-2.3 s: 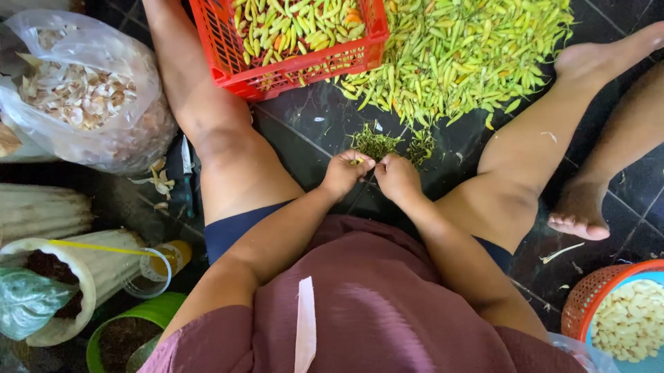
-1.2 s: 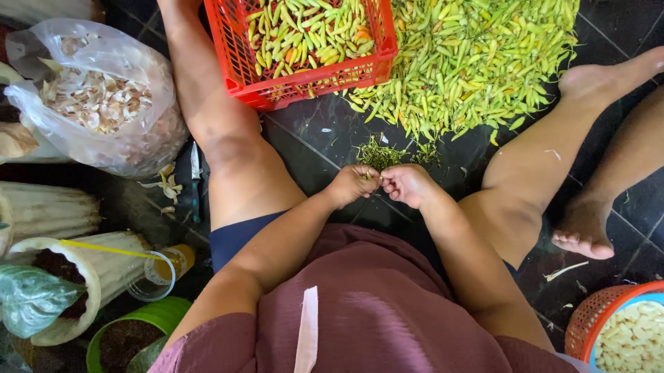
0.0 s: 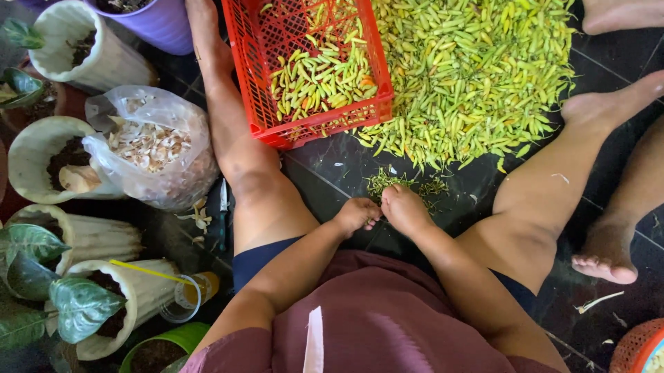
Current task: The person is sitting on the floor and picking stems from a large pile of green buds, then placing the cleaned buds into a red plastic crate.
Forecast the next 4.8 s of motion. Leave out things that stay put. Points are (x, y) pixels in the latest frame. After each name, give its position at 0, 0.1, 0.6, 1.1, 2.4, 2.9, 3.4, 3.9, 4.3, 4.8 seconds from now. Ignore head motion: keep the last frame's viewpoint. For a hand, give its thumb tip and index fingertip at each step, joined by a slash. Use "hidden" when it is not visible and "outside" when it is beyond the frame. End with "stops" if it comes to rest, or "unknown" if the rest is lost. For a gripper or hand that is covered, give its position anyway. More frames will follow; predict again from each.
left hand: (379, 211)/(378, 211) (376, 209)/(375, 205) (354, 100)/(335, 73) (377, 200)/(374, 194) (368, 186)/(370, 189) (386, 197)/(380, 191) (384, 208)/(381, 208) (373, 182)/(375, 190) (380, 190)/(377, 191) (376, 195)/(376, 191)
right hand: (384, 200)/(391, 204) (392, 190)/(395, 193) (411, 143)/(415, 136) (379, 191)/(382, 191) (404, 171)/(409, 172) (401, 173)/(398, 170) (387, 181)/(390, 182) (399, 174)/(400, 179) (388, 195)/(393, 206) (418, 164)/(425, 165)

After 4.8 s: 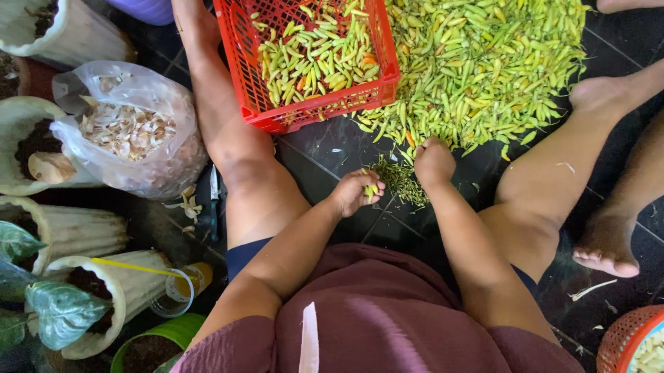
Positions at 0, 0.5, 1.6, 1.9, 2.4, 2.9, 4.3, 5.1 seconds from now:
orange chili pepper: (410, 139) (410, 139) (410, 139) (410, 139) (410, 139) (410, 139) (370, 185) hidden
left hand: (376, 180)/(376, 176) (388, 193)/(385, 188) (386, 193)/(386, 190) (384, 179)/(385, 176) (359, 87)/(332, 68) (381, 171)/(380, 171) (378, 173)/(384, 175) (374, 173)/(375, 174)
right hand: (421, 148)/(428, 149) (387, 175)/(390, 179) (388, 178)/(389, 180) (413, 146)/(424, 140) (403, 159)/(398, 157) (395, 165)/(398, 167) (416, 158)/(425, 157) (388, 159)/(384, 154)

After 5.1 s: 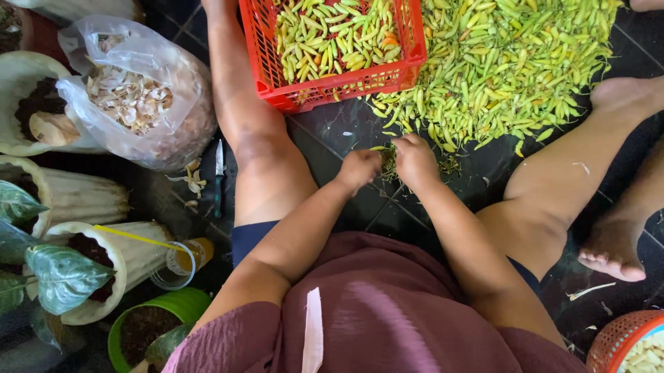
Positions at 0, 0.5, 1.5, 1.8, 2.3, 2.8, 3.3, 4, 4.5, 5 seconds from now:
left hand: (381, 161)/(382, 163) (390, 146)/(385, 143) (378, 144)/(383, 138) (394, 163)/(393, 159) (386, 164)/(386, 165) (356, 47)/(339, 9) (385, 159)/(381, 162) (332, 116)/(344, 120) (337, 124)/(346, 125) (344, 129)/(349, 125)
right hand: (398, 148)/(394, 142) (397, 156)/(396, 153) (419, 157)/(419, 151) (399, 168)/(399, 157) (392, 174)/(393, 173) (408, 142)/(403, 132) (387, 168)/(392, 168) (390, 144)/(382, 133) (386, 155)/(379, 140) (382, 122)/(384, 115)

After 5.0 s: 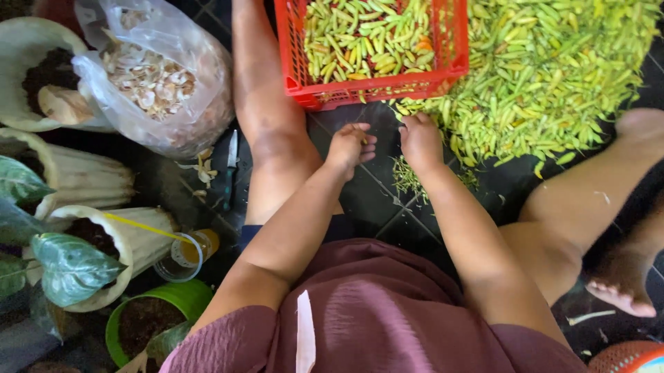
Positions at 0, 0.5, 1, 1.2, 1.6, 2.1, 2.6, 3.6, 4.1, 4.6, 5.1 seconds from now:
handful of green chilies: hidden (383, 151) (407, 188) (410, 182) (413, 185) (401, 167) (391, 162) (396, 152) (384, 163) (380, 164) (383, 154)
left hand: (362, 132)/(367, 128) (391, 159)/(385, 153) (408, 188)/(413, 177) (415, 184)/(408, 179) (412, 190)/(411, 183) (414, 175)/(411, 173) (401, 163)/(400, 169) (407, 160)/(406, 157) (391, 148)/(393, 150) (387, 143)/(389, 151) (395, 158)/(392, 153)
right hand: (401, 127)/(403, 121) (394, 145)/(394, 146) (456, 163)/(462, 157) (451, 166)/(452, 169) (427, 178)/(426, 183) (452, 169)/(452, 168) (419, 187)/(415, 184) (428, 154)/(424, 155) (428, 149)/(430, 148) (420, 142)/(421, 140) (423, 145)/(427, 139)

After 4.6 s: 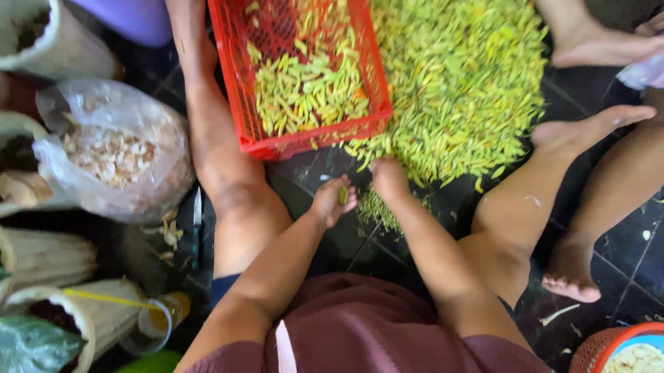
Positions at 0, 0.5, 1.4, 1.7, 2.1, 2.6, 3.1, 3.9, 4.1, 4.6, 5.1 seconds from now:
handful of green chilies: hidden hidden hidden hidden hidden (336, 187) (317, 177) (360, 207) (360, 202) (352, 189) (359, 196)
left hand: (345, 175)/(349, 182) (356, 188)/(353, 184) (327, 113)/(296, 68) (360, 181)/(357, 170) (362, 198)/(362, 195) (350, 189)/(346, 191) (324, 175)/(328, 179) (368, 218)/(364, 219) (366, 210)/(363, 210) (365, 194)/(360, 193) (368, 193)/(367, 192)
right hand: (374, 170)/(376, 168) (378, 172)/(381, 166) (385, 182)/(385, 175) (381, 183)/(383, 185) (371, 200)/(374, 206) (363, 185)/(369, 185) (346, 192)/(346, 184) (373, 198)/(375, 201) (405, 178)/(408, 169) (394, 188)/(395, 188) (380, 206)/(377, 203)

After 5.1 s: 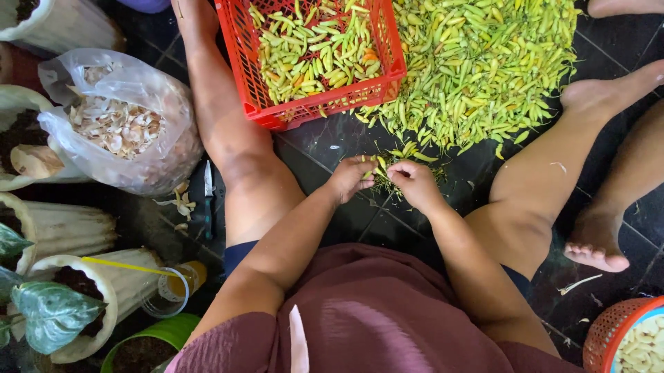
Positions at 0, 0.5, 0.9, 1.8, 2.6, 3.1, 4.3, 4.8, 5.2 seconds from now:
handful of green chilies: (369, 166) (366, 162) (360, 161) (367, 176) (359, 181) (377, 183) (376, 174) (377, 190) (368, 197)
left hand: (378, 162)/(377, 162) (378, 166)/(377, 159) (373, 165)/(370, 161) (382, 169)/(381, 170) (365, 163)/(370, 160) (387, 197)/(383, 190) (388, 183)/(383, 179) (380, 200)/(373, 196) (381, 192)/(383, 193)
right hand: (391, 175)/(387, 172) (392, 171)/(390, 175) (384, 173)/(385, 178) (409, 168)/(409, 165) (408, 157)/(405, 156) (391, 181)/(390, 184) (388, 176)/(388, 172) (388, 191)/(394, 192) (416, 151)/(416, 152)

